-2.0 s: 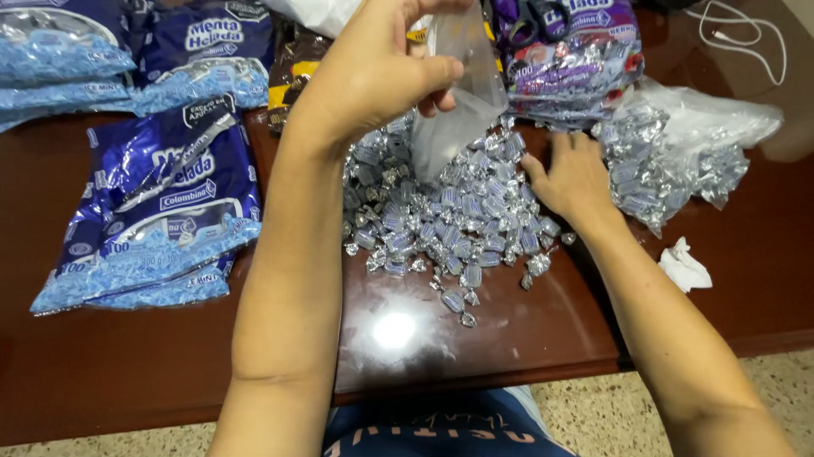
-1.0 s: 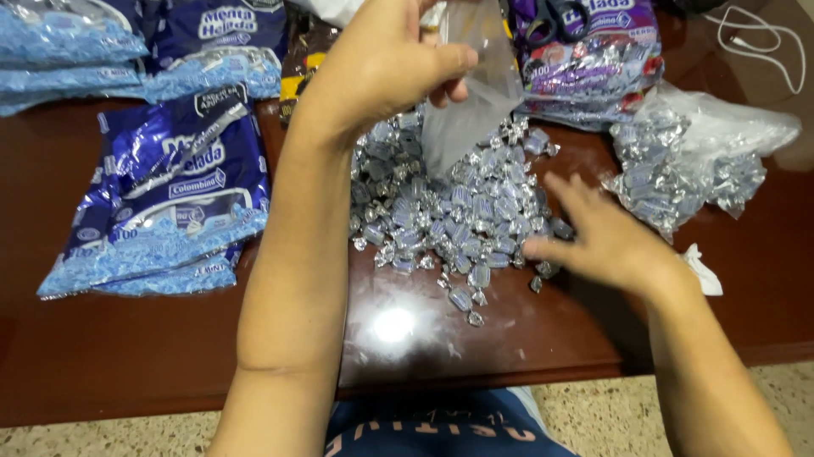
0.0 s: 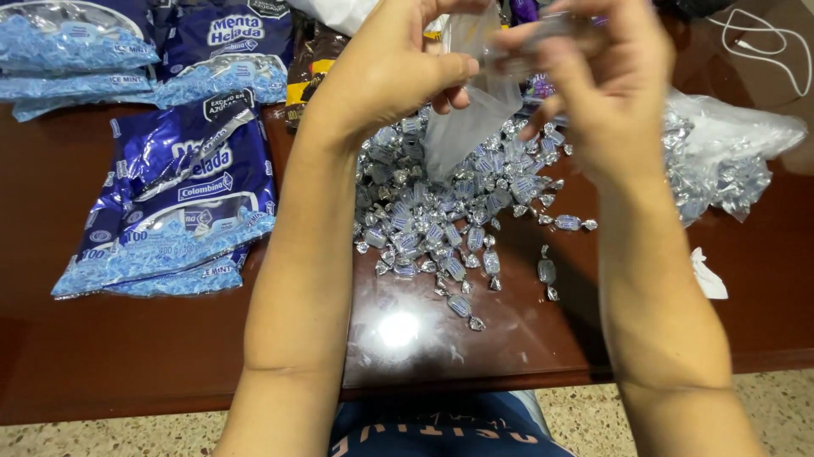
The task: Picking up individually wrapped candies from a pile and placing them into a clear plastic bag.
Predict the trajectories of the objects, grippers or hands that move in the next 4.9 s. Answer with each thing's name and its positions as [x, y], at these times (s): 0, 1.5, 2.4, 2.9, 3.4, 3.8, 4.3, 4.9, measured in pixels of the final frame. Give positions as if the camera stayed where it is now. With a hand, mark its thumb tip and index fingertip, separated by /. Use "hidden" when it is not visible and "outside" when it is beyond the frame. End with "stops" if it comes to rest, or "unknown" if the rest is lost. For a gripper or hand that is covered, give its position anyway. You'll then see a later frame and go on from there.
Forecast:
clear plastic bag: [471, 89] [460, 88] [470, 89] [459, 83] [456, 81] [452, 76] [460, 84] [464, 88]
silver-blue wrapped candy: hidden hidden hidden hidden [538, 110] [529, 118] [513, 25] hidden
left hand: [474, 66]/[496, 6] [460, 69]/[476, 15] [464, 65]/outside [458, 63]/[476, 7] [450, 52]/outside [446, 50]/outside [456, 66]/outside [458, 61]/outside
right hand: [542, 39]/[557, 16] [485, 46]/[513, 3] [603, 10]/[624, 18] [474, 174]/[490, 115] [512, 131]/[525, 103] [517, 126]/[512, 121] [509, 37]/outside [511, 28]/[542, 32]

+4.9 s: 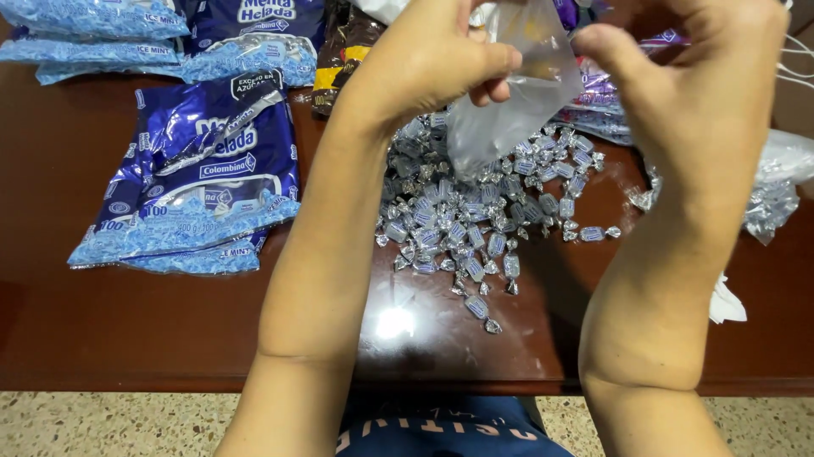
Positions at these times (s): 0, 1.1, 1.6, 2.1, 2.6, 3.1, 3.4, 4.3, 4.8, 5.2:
clear plastic bag: [511, 86] [503, 76] [514, 83] [535, 70] [505, 77] stops
silver-blue wrapped candy: hidden hidden hidden hidden hidden hidden hidden outside [523, 50] hidden
left hand: [510, 59]/outside [503, 34]/outside [519, 51]/[536, 4] [534, 23]/[530, 24] [506, 41]/outside [513, 49]/outside [511, 51]/outside [515, 51]/outside [511, 52]/outside [507, 52]/outside
right hand: [569, 28]/[603, 35] [554, 104]/[551, 102] [562, 28]/[585, 3] [530, 157]/[538, 129] outside [577, 52]/[563, 33] [511, 149]/[517, 106] outside/[667, 5] [568, 84]/[549, 56] [520, 144]/[512, 123]

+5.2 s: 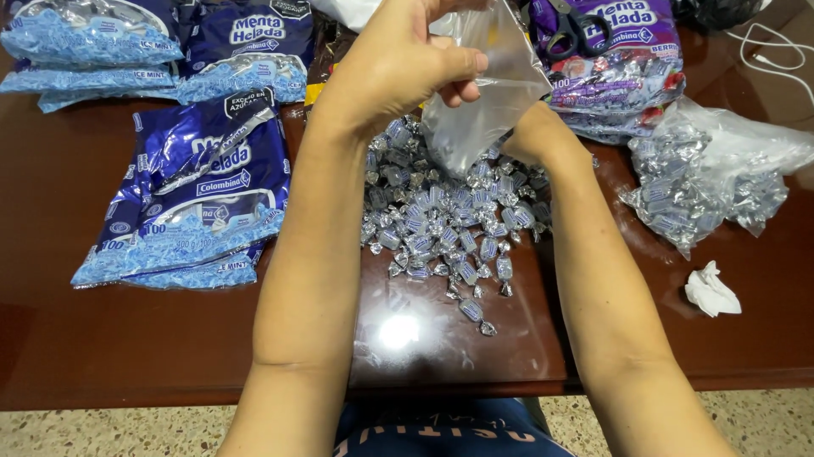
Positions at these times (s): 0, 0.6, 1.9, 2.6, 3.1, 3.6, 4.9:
right hand: [507, 148]/[499, 128] [535, 92]/[541, 77] [497, 154]/[497, 114] [541, 7]/[577, 11] [512, 123]/[502, 107] [544, 54]/[548, 51] [500, 146]/[498, 128]

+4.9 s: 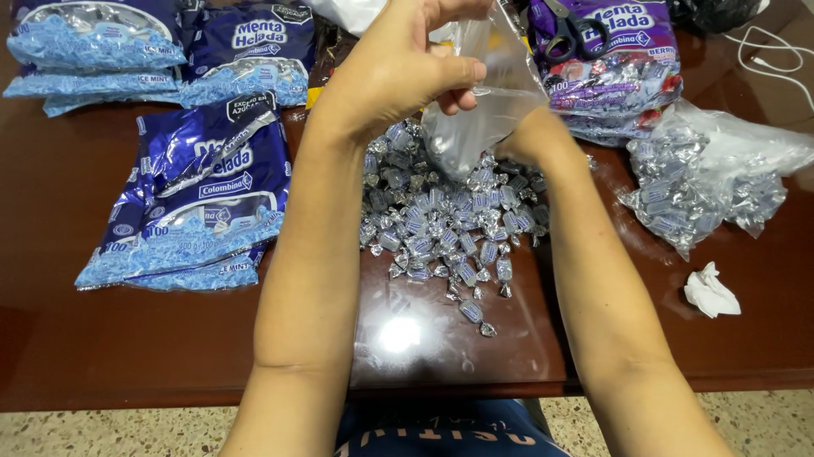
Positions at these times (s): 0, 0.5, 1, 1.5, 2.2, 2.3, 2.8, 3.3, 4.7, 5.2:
right hand: [499, 149]/[497, 131] [534, 107]/[522, 92] [520, 135]/[510, 124] [527, 22]/[535, 21] [503, 101]/[496, 69] [532, 62]/[535, 35] [522, 89]/[529, 72] [518, 164]/[509, 143] [502, 157]/[493, 129] [554, 15]/outside

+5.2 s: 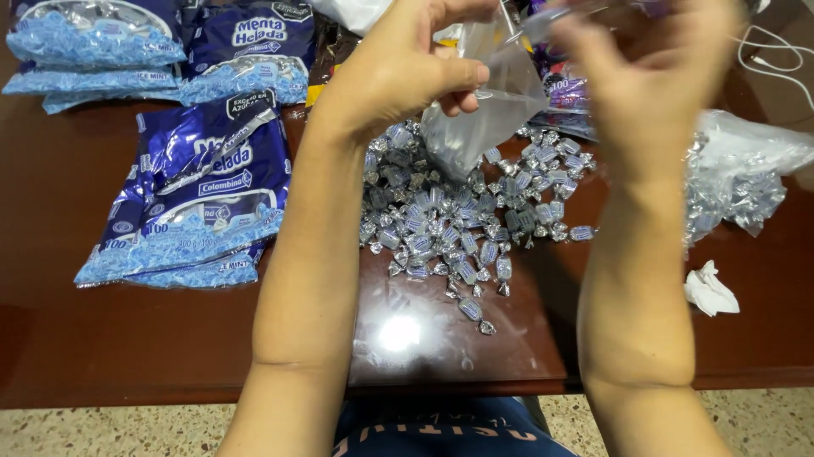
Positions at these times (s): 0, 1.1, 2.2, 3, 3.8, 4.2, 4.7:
clear plastic bag: [481, 96] [483, 95] [476, 95] [477, 94] [461, 103] [474, 123] [529, 62]
left hand: [481, 74]/[505, 10] [484, 73]/[496, 5] [474, 72]/[492, 14] [477, 70]/[493, 3] [475, 70]/[492, 6] [504, 50]/[493, 50] outside/[566, 40]
right hand: [553, 14]/outside outside [530, 100]/[517, 87] [488, 165]/[473, 130] [486, 85]/[489, 58] [501, 91]/[495, 96] [547, 38]/[557, 78]

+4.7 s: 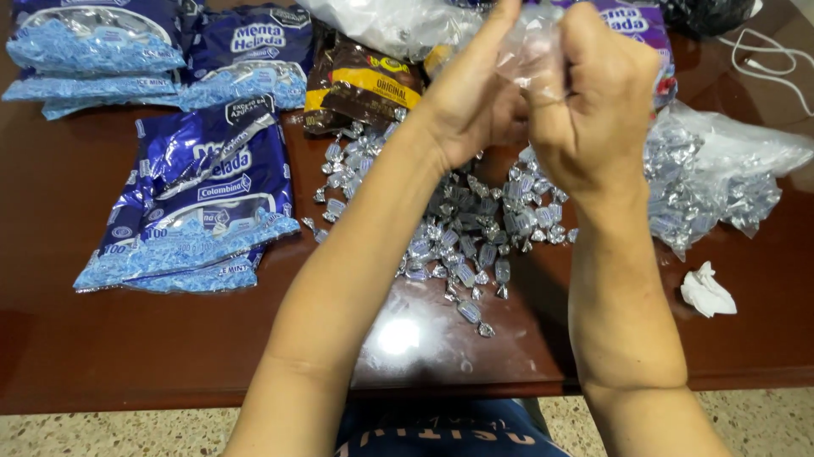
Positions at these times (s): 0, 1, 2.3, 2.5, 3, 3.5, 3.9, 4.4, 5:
clear plastic bag: [524, 70] [464, 73] [482, 107] [473, 116] [491, 107] [502, 156] [489, 159] [503, 146] [535, 123]
left hand: outside/[560, 48] [480, 51]/[470, 47] [480, 50]/[482, 48] [486, 46]/[489, 33] [516, 19]/[505, 14] [582, 71]/[554, 103] [575, 96]/[544, 125] [569, 50]/[551, 95] [551, 10]/[566, 28]
right hand: [541, 47]/[552, 85] [495, 88]/[495, 81] [489, 56]/[529, 34] [494, 51]/[519, 31] [513, 30]/[511, 32] [603, 2]/[604, 31] [621, 15]/[626, 37] [567, 13]/[552, 16] [536, 157]/[534, 58]

